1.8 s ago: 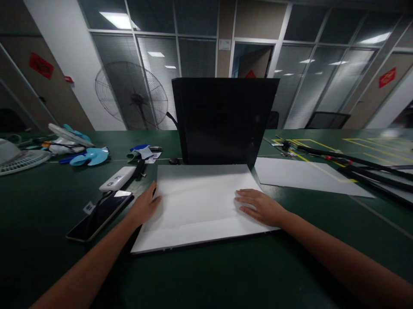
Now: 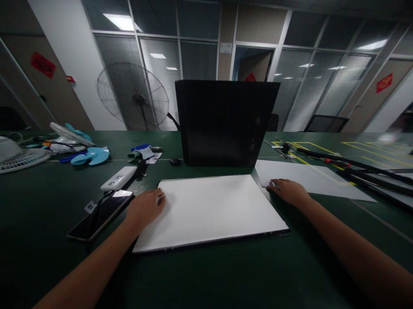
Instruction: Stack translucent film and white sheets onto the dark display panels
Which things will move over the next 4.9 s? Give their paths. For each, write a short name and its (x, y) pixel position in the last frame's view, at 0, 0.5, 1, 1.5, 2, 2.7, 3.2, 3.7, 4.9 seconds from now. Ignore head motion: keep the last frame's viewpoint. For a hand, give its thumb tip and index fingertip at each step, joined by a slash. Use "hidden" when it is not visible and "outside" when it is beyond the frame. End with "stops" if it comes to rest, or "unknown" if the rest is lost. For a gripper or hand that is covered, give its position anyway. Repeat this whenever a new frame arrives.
translucent white film sheet: (306, 178) (307, 187) (264, 184) (258, 189) (234, 188) (215, 187) (209, 202) stops
left hand: (163, 197)/(162, 196) (163, 197)/(162, 196) (162, 197)/(163, 196) (163, 197)/(162, 196) (162, 198)/(162, 196) (167, 194)/(165, 189) (167, 198)/(164, 187) (165, 197)/(165, 190) (160, 190)/(164, 191)
right hand: (270, 186)/(272, 183) (269, 187)/(273, 188) (243, 212)/(239, 209) (270, 185)/(269, 184) (266, 186)/(268, 186) (248, 200)/(244, 192) (245, 209)/(241, 201) (247, 209)/(244, 206) (243, 243)/(239, 240)

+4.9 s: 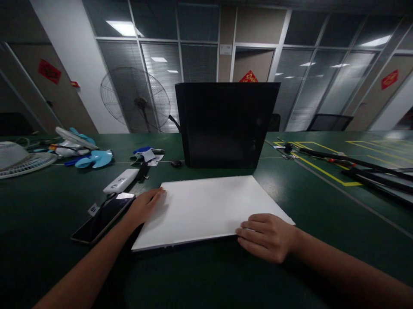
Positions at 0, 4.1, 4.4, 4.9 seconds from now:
dark display panel: hidden (270, 232) (216, 215) (209, 207)
left hand: (162, 193)/(165, 193) (166, 196)/(164, 186) (157, 188)/(159, 187) (169, 201)/(167, 190)
right hand: (245, 247)/(240, 244) (330, 294)/(299, 265) (261, 269)/(238, 236) (273, 195)/(274, 183)

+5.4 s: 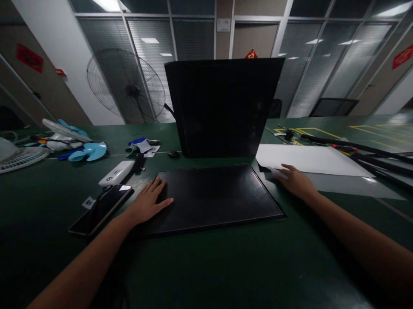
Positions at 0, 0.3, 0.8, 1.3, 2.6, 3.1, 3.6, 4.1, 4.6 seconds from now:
glossy translucent film: (326, 185) (306, 182) (271, 182) (249, 181) (201, 195) (196, 199) stops
translucent white film sheet: hidden hidden hidden hidden (307, 160) (307, 160) (314, 165) (323, 184) (257, 187)
left hand: (172, 199)/(165, 182) (171, 199)/(165, 182) (171, 199)/(164, 182) (169, 195)/(164, 182) (161, 194)/(160, 181) (165, 195)/(165, 183) (164, 192)/(164, 184) stops
right hand: (276, 175)/(276, 171) (270, 174)/(271, 175) (263, 181)/(263, 179) (257, 189)/(259, 187) (251, 200)/(246, 191) (273, 177)/(271, 167) (279, 176)/(281, 173) (275, 177)/(276, 176) (247, 220)/(233, 208)

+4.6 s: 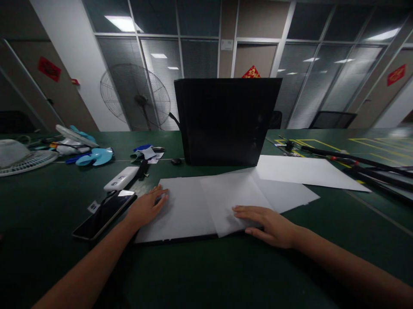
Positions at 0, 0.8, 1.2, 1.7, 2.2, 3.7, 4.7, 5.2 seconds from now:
translucent white film sheet: (258, 196) (226, 200) (211, 196) (209, 198) (206, 205) (201, 207) (201, 207) hidden
translucent white film sheet: hidden hidden (306, 172) (306, 172) (306, 172) (288, 207) (225, 206) (214, 202)
right hand: (249, 229)/(235, 216) (255, 201)/(257, 200) (252, 209)/(246, 200) (260, 208)/(250, 193) (265, 198)/(259, 185) (247, 224)/(239, 212) (248, 214)/(242, 194) (250, 215)/(245, 201)

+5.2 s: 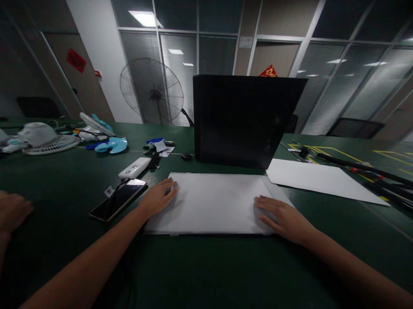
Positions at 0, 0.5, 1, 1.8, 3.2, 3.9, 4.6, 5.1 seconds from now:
translucent white film sheet: (223, 201) (220, 201) (220, 201) (225, 227) (225, 227) (225, 227) (225, 227) hidden
opaque white sheet: (318, 179) (318, 179) (318, 179) (334, 192) (252, 191) (215, 196) (215, 196) (218, 199)
right hand: (259, 218)/(255, 204) (258, 243)/(245, 210) (265, 221)/(253, 207) (289, 196)/(290, 197) (285, 197)/(286, 195) (265, 213)/(259, 198) (272, 198)/(272, 191) (278, 199)/(272, 199)

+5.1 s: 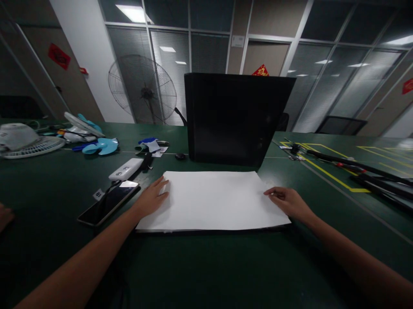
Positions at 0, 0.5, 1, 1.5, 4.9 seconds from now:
left hand: (167, 192)/(168, 182) (170, 193)/(168, 182) (171, 193)/(169, 182) (157, 191)/(166, 181) (173, 194)/(173, 182)
right hand: (270, 196)/(265, 196) (260, 225)/(249, 201) (256, 235)/(246, 224) (272, 229)/(258, 224) unknown

